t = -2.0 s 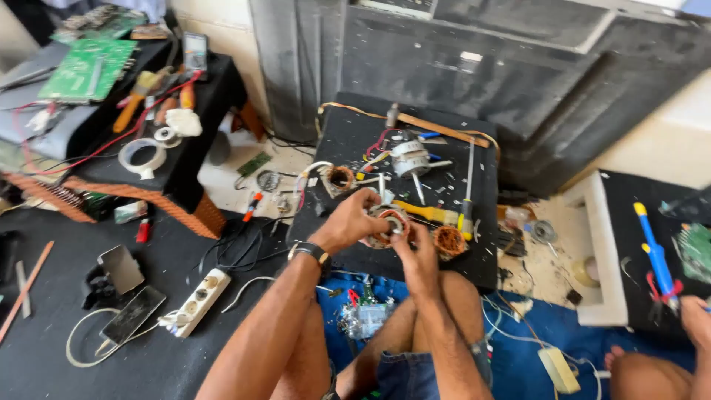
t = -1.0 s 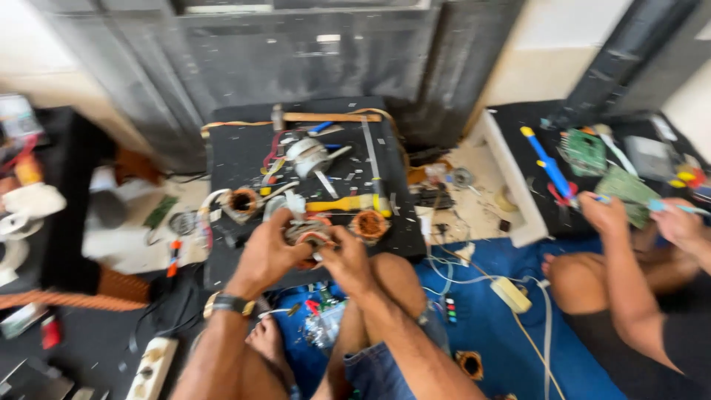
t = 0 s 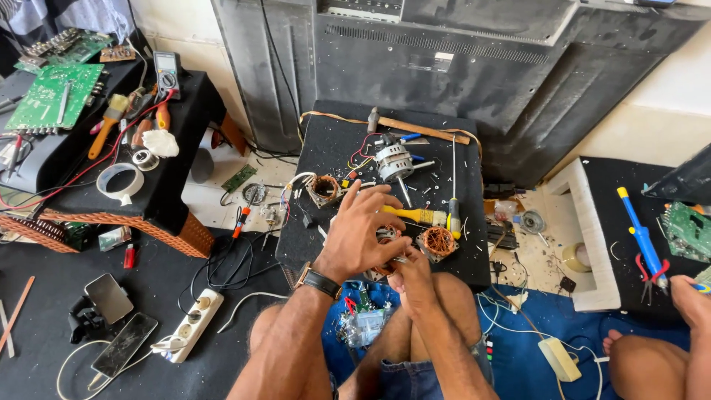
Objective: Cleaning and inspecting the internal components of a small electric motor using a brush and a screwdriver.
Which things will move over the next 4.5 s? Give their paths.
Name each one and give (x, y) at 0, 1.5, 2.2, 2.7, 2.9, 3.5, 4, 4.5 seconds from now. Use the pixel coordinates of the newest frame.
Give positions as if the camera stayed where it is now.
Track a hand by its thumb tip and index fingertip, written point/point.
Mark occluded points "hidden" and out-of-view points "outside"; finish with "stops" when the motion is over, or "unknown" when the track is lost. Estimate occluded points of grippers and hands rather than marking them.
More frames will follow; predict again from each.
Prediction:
left hand: (409, 239)/(399, 233) (376, 214)/(379, 217) (371, 219)/(369, 220) (385, 224)/(375, 224) (391, 232)/(379, 222) (393, 237)/(384, 222) (391, 226)/(387, 223) (385, 216)/(388, 221)
right hand: (393, 256)/(392, 257) (394, 250)/(386, 253) (394, 248)/(394, 238) (397, 247)/(395, 240) (402, 247)/(399, 243) (411, 244)/(400, 247) (416, 244)/(405, 250) (416, 244)/(403, 248)

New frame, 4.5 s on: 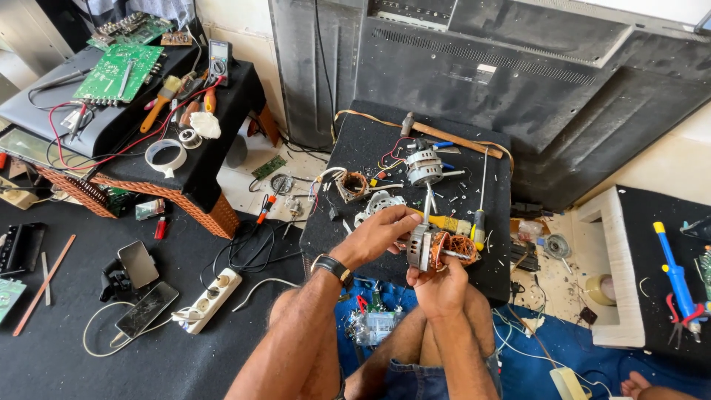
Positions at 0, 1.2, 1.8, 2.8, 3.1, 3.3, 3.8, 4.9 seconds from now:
open motor assembly with copper windings and shaft: (428, 249) (419, 243) (425, 243) (402, 218) (400, 218) (403, 221) (403, 222) (410, 241)
left hand: (417, 218)/(418, 224) (416, 257)/(425, 226) (423, 254)/(411, 233) (400, 221)/(392, 209) (392, 216)/(390, 212) (398, 216)/(392, 214) (398, 217)/(391, 196) (412, 233)/(410, 225)
right hand: (443, 250)/(429, 252) (423, 256)/(425, 241) (424, 258)/(435, 237) (423, 252)/(428, 228) (424, 249)/(425, 241) (425, 246)/(427, 237) (419, 248)/(424, 239) (411, 186)/(406, 187)

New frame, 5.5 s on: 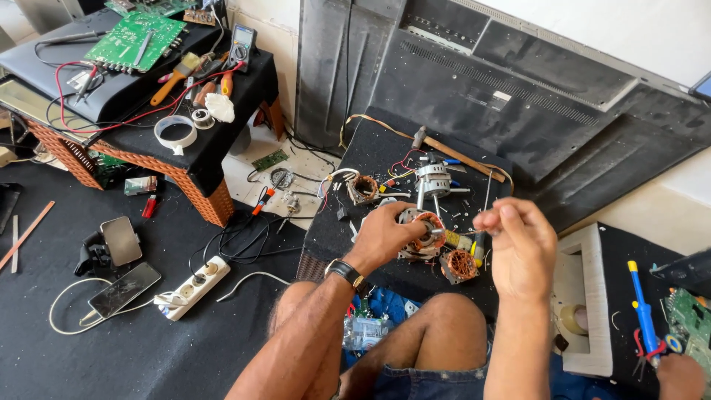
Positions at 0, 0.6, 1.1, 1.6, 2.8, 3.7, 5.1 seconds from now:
open motor assembly with copper windings and shaft: (421, 233) (409, 216) (410, 200) (419, 218) (426, 220) (395, 203) (408, 196)
left hand: (423, 229)/(419, 215) (399, 209)/(410, 204) (400, 192)/(399, 198) (410, 214)/(413, 215) (429, 224)/(426, 204) (393, 192)/(397, 189) (414, 195)/(396, 180)
right hand: (504, 208)/(497, 201) (466, 263)/(462, 254) (451, 230)/(453, 223) unknown

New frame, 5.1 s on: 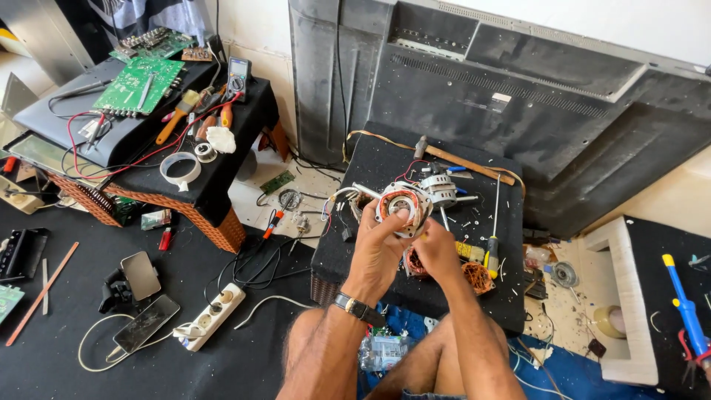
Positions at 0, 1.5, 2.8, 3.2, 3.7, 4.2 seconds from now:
open motor assembly with copper windings and shaft: (402, 209) (368, 217) (379, 222) (377, 218) (380, 220) (387, 223)
yellow paintbrush with red tip: (469, 252) (469, 252) (495, 244) (453, 271) (443, 255) (468, 256)
left hand: (407, 209)/(390, 193) (338, 199)/(373, 193) (356, 196)/(373, 204) (351, 198)/(376, 198) (354, 200)/(378, 208) (366, 203)/(378, 208)
right hand: (411, 235)/(412, 232) (462, 239)/(461, 235) (480, 223)/(506, 222) (429, 258)/(437, 245) (419, 248)/(425, 233) (461, 253)/(463, 227)

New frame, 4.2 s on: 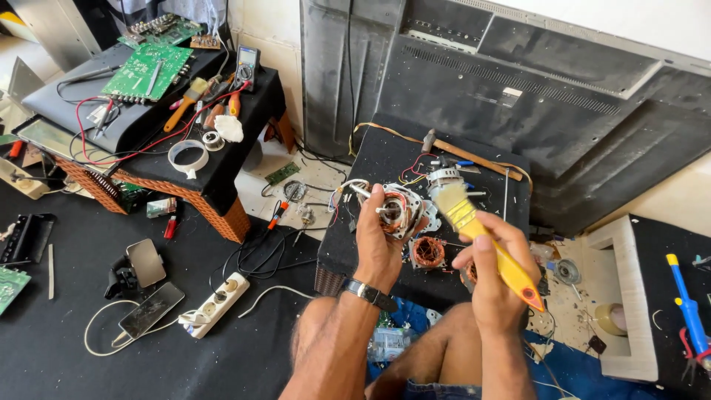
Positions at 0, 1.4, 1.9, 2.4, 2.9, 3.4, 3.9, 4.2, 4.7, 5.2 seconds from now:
open motor assembly with copper windings and shaft: (396, 212) (392, 210) (393, 206) (391, 208) (416, 197) (459, 201) (448, 202) (439, 206) (435, 211) (436, 213)
yellow paintbrush with red tip: (487, 244) (484, 261) (449, 252) (440, 290) (452, 200) (493, 206) (481, 210) (472, 213) (468, 222) (471, 224)
left hand: (375, 191)/(387, 196) (384, 192)/(386, 188) (378, 189)/(382, 195) (381, 190)/(384, 189) (372, 191)/(401, 177) (403, 187)/(439, 165) (408, 187)/(454, 181) (402, 187)/(446, 187) (408, 196)/(433, 194) (407, 198)/(433, 193)
right hand: (472, 244)/(474, 218) (465, 258)/(461, 233) (442, 252)/(437, 234) (421, 274)/(412, 259) (403, 238)/(458, 184) (432, 220)/(498, 182) (415, 227)/(489, 188) (410, 230)/(473, 189) (418, 235)/(467, 198) (416, 234)/(472, 199)

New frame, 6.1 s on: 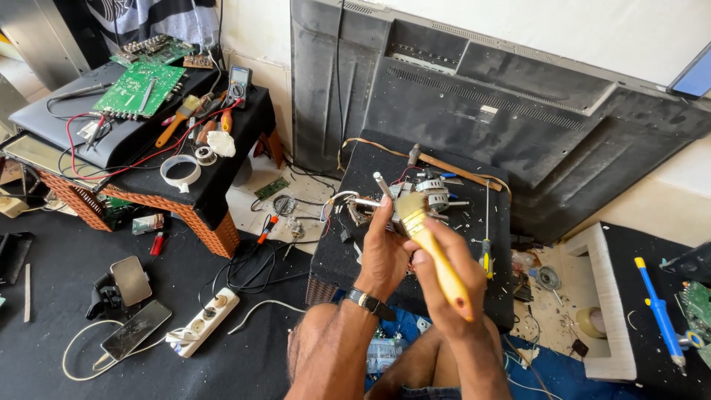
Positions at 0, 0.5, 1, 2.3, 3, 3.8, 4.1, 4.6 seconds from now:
open motor assembly with copper windings and shaft: (402, 216) (399, 208) (399, 211) (403, 210) (392, 232) stops
yellow paintbrush with red tip: (433, 253) (427, 267) (432, 286) (429, 269) (476, 253) (510, 262) (486, 266) (494, 268)
left hand: (384, 204)/(405, 203) (377, 201)/(407, 199) (369, 199)/(404, 191) (369, 199)/(414, 194) (364, 206)/(409, 206) (361, 208)/(415, 204) (363, 208)/(414, 205) (365, 210)/(420, 207)
right hand: (424, 259)/(431, 228) (411, 265)/(412, 240) (420, 277)/(415, 255) (416, 273)/(413, 250) (469, 242)/(464, 229) (499, 249)/(488, 240) (468, 252)/(461, 257) (480, 254)/(470, 247)

